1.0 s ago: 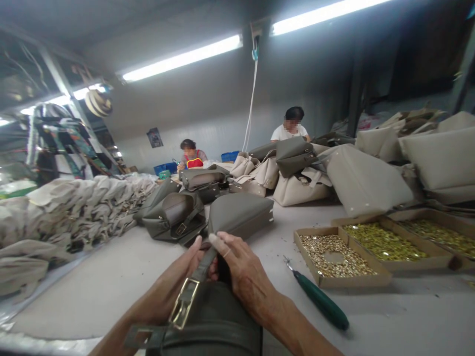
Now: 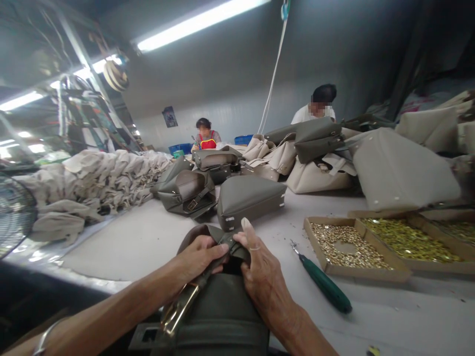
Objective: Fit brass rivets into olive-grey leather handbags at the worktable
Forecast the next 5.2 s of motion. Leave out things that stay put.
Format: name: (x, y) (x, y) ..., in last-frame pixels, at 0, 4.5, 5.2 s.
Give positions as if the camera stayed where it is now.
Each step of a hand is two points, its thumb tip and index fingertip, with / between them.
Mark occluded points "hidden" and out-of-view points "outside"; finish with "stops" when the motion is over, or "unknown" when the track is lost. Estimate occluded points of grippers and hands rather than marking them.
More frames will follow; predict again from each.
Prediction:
small brass rivet: hidden (270, 229) (231, 244)
right hand: (251, 259)/(247, 222) (274, 229)/(277, 233) (235, 243)/(233, 248)

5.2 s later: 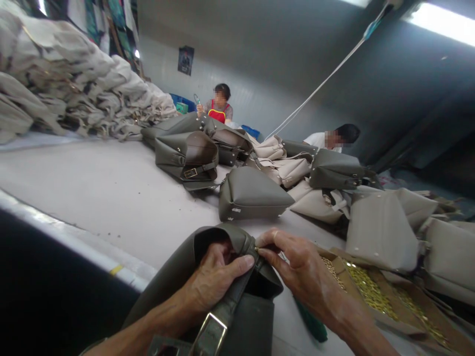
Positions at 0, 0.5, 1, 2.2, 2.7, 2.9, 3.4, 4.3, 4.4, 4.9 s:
small brass rivet: (257, 248) (255, 250) hidden (254, 244) (252, 244) (251, 242) (251, 238) (249, 241) (248, 242) hidden
right hand: (261, 249)/(260, 255) (257, 248)/(265, 256) (252, 246)/(263, 249) (258, 247)/(254, 236) (253, 245)/(263, 252) (253, 242)/(260, 249) (251, 238)/(251, 243) (251, 243)/(252, 243) (251, 242)/(252, 240) (249, 242)/(253, 248)

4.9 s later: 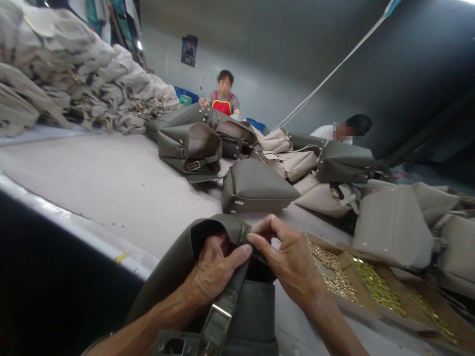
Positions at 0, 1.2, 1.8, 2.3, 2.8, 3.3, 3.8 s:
olive-grey leather handbag with buckle strap: (214, 291) (212, 286) (208, 297) (210, 291) (210, 309) (220, 299) (237, 317)
left hand: (251, 244)/(251, 232) (250, 244)/(250, 233) (252, 247)/(248, 239) (251, 248)/(246, 237) (257, 247)/(253, 244) (263, 226)/(245, 250) (349, 267)/(311, 280)
right hand: (251, 235)/(254, 240) (254, 240)/(262, 246) (253, 243)/(261, 243) (266, 247)/(265, 257) (256, 238)/(267, 247) (298, 325)/(262, 319) outside

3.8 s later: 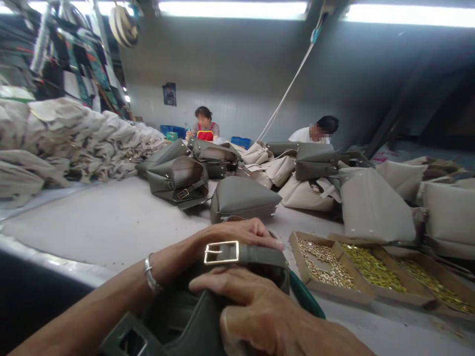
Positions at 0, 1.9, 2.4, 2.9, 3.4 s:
olive-grey leather handbag with buckle strap: (204, 302) (260, 281) (251, 281) (242, 295) (238, 341)
left hand: (289, 246)/(272, 266) (183, 290)/(202, 268) (193, 240)/(209, 232) (203, 247)/(216, 245) (200, 259)/(211, 250)
right hand: outside (242, 249)/(232, 256) unknown

